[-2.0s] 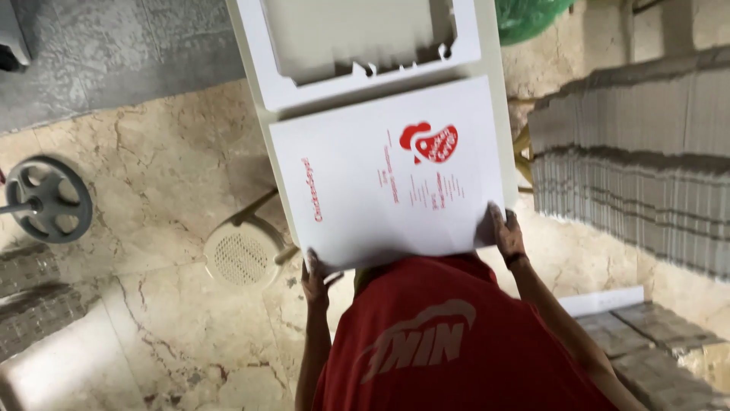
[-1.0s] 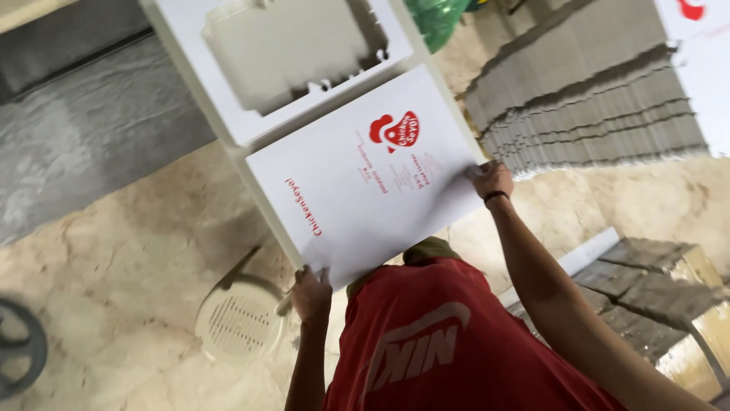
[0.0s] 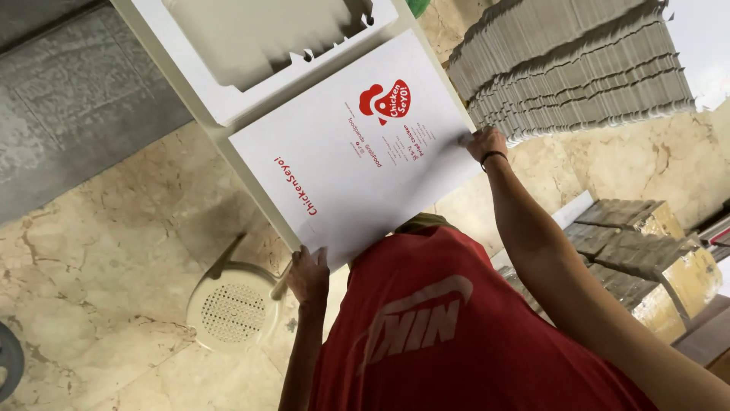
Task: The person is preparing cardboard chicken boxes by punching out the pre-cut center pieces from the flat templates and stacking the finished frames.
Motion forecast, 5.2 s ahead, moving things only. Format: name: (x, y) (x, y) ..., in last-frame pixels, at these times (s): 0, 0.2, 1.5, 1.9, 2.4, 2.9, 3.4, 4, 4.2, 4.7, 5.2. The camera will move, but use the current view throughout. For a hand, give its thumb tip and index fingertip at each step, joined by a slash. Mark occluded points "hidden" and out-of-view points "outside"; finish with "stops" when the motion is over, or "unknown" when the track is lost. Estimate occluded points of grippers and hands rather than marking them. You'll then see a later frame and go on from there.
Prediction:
white die-cut cardboard sheet (outer frame): (356, 148) (357, 150) (364, 143) (368, 134) (359, 148) (368, 145) (366, 147) (367, 138) (367, 145) (374, 167) (373, 168)
ChickenSeyo printed box blank (center piece): (356, 148) (357, 150) (364, 143) (368, 134) (359, 148) (365, 147) (364, 148) (364, 138) (365, 145) (372, 169) (373, 169)
left hand: (327, 249)/(306, 249) (326, 250)/(307, 249) (324, 249)/(303, 246) (320, 247)/(301, 245) (316, 249)/(298, 248) (323, 248)/(305, 248) (324, 248)/(307, 247) (324, 248)/(308, 246) (322, 250)/(305, 247) (325, 270)/(309, 263) (360, 125)/(343, 99)
right hand: (461, 139)/(472, 138) (464, 142)/(472, 137) (468, 137)/(466, 139) (465, 141)/(460, 142) (446, 152)/(453, 134) (462, 144)/(467, 127) (462, 143)/(472, 127) (464, 132)/(465, 135) (465, 147)/(461, 147) (471, 184)/(467, 188) (472, 174)/(460, 183)

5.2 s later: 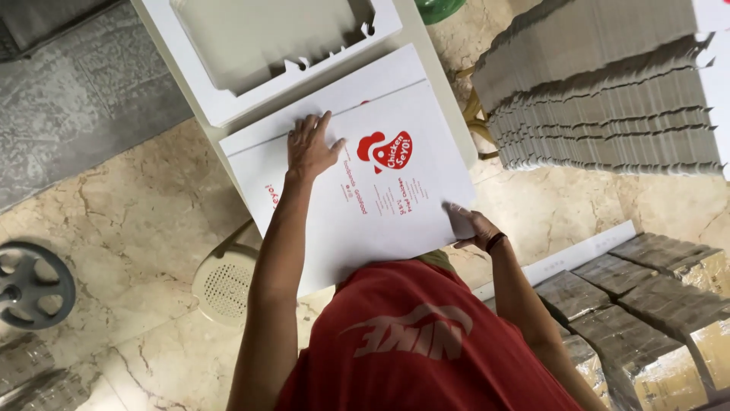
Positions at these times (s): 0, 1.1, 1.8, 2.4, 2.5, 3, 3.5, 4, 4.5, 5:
white die-cut cardboard sheet (outer frame): (354, 185) (362, 184) (356, 165) (366, 160) (359, 160) (347, 161) (342, 158) (361, 166) (379, 197) (369, 185)
ChickenSeyo printed box blank (center piece): (354, 186) (359, 186) (354, 166) (361, 163) (356, 163) (346, 164) (342, 159) (359, 168) (379, 199) (366, 187)
left hand: (342, 143)/(329, 114) (244, 147)/(248, 135) (228, 138)/(227, 137) (220, 133)/(225, 127) (224, 136)/(230, 131) (234, 152)/(238, 135) (216, 164)/(216, 139) (243, 194)/(242, 177) (273, 185)/(273, 176) (248, 179)/(254, 165)
right hand: (457, 204)/(449, 208) (451, 204)/(462, 211) (458, 173)/(463, 179) (464, 178)/(473, 189) (457, 178)/(469, 187) (439, 177)/(462, 184) (451, 179)/(479, 169) (464, 175)/(478, 161) (481, 206)/(472, 214) (457, 205)/(459, 213)

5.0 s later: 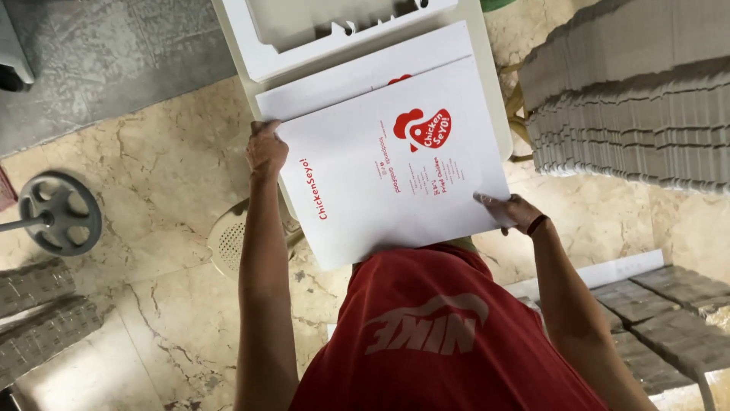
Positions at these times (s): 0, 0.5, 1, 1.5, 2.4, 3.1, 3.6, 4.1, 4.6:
white die-cut cardboard sheet (outer frame): (394, 162) (383, 147) (375, 147) (379, 154) (377, 167) (374, 154) (386, 152) (395, 157) (386, 161)
ChickenSeyo printed box blank (center piece): (390, 163) (380, 149) (374, 150) (376, 155) (374, 164) (373, 156) (382, 154) (389, 160) (381, 162)
left hand: (275, 136)/(283, 124) (348, 134)/(333, 102) (452, 172)/(440, 121) (443, 173)/(452, 117) (422, 164)/(437, 111) (412, 172)/(432, 137) (385, 209)/(419, 177) (383, 202)/(422, 175) (356, 208)/(392, 194)
right hand: (479, 196)/(480, 206) (473, 190)/(481, 200) (464, 191)/(474, 205) (471, 93)/(471, 110) (432, 91)/(458, 107) (526, 161)/(520, 169) (443, 216)/(438, 216) (440, 231)/(436, 233) (392, 231)/(391, 224)

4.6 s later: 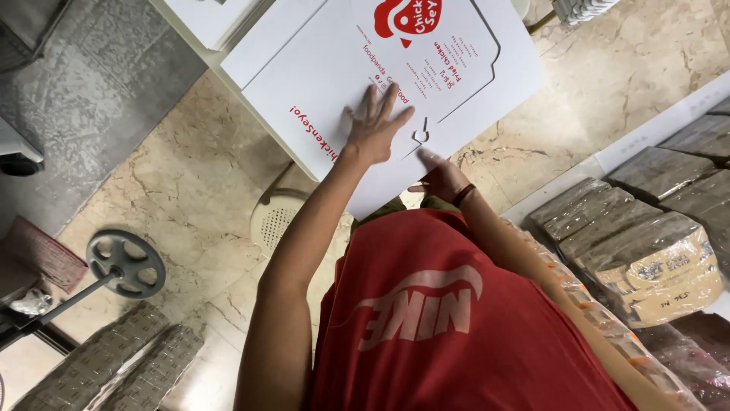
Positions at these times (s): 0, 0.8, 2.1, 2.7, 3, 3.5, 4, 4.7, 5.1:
white die-cut cardboard sheet (outer frame): (390, 74) (411, 67) (406, 69) (411, 65) (436, 79) (403, 112) (395, 83) (382, 96) (356, 89)
ChickenSeyo printed box blank (center piece): (386, 78) (399, 67) (405, 66) (411, 65) (432, 81) (399, 122) (400, 98) (391, 106) (357, 100)
left hand: (379, 140)/(411, 109) (391, 154)/(416, 129) (354, 125)/(363, 81) (342, 47)/(318, 27) (353, 98)/(334, 88) (400, 196)/(395, 193) (420, 177)/(425, 170) (324, 196)/(313, 191) (312, 214)/(289, 199)
right hand: (426, 150)/(422, 145) (414, 137)/(416, 136) (396, 184)/(396, 190) (415, 167)/(418, 162) (468, 169)/(469, 163) (511, 74)/(496, 73) (574, 77)/(574, 81) (606, 116)/(602, 120) (477, 58)/(488, 44)

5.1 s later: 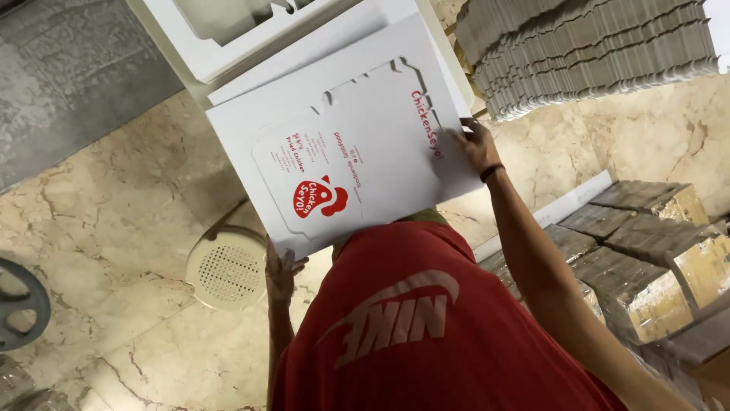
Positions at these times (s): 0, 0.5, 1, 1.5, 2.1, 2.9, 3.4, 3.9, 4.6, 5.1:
white die-cut cardboard sheet (outer frame): (348, 139) (341, 136) (344, 126) (345, 127) (344, 128) (349, 127) (341, 119) (341, 120) (342, 121) (345, 126)
ChickenSeyo printed box blank (center piece): (348, 148) (346, 148) (348, 142) (349, 139) (349, 139) (353, 136) (348, 130) (348, 130) (348, 130) (351, 135)
left hand: (289, 247)/(265, 230) (403, 166)/(390, 134) (438, 139)/(426, 106) (441, 136)/(427, 103) (439, 143)/(420, 110) (439, 147)/(424, 108) (440, 150)/(424, 99) (434, 144)/(423, 105) (434, 153)/(422, 100) (413, 170)/(413, 120)
right hand: (448, 133)/(456, 124) (435, 115)/(438, 113) (437, 117)/(450, 123) (442, 112)/(451, 121) (442, 126)/(463, 127) (458, 125)/(465, 140) (454, 132)/(455, 154) (454, 139)/(447, 161) (438, 149)/(448, 166) (426, 153)/(425, 175)

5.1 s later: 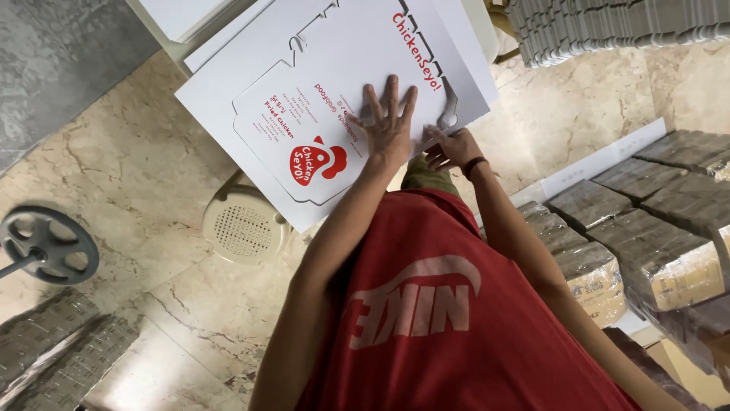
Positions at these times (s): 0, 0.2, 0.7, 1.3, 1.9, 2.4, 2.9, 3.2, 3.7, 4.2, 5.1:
white die-cut cardboard sheet (outer frame): (333, 97) (328, 99) (332, 95) (334, 95) (331, 92) (340, 99) (336, 90) (331, 87) (334, 100) (321, 48) outside
left hand: (412, 143)/(412, 85) (392, 136)/(412, 86) (395, 137)/(412, 83) (375, 166)/(370, 107) (359, 156)/(372, 100) (356, 156)/(371, 101) (312, 159)/(268, 145) (285, 178)/(265, 178) (278, 186)/(239, 188) (261, 160)/(218, 170) outside
right hand: (425, 127)/(424, 152) (430, 134)/(435, 154) (420, 132)/(421, 155) (380, 159)/(387, 165) (355, 160)/(373, 178) (377, 165)/(387, 188) (402, 172)/(408, 179) (427, 63)/(449, 37) (429, 50)/(442, 21) outside outside

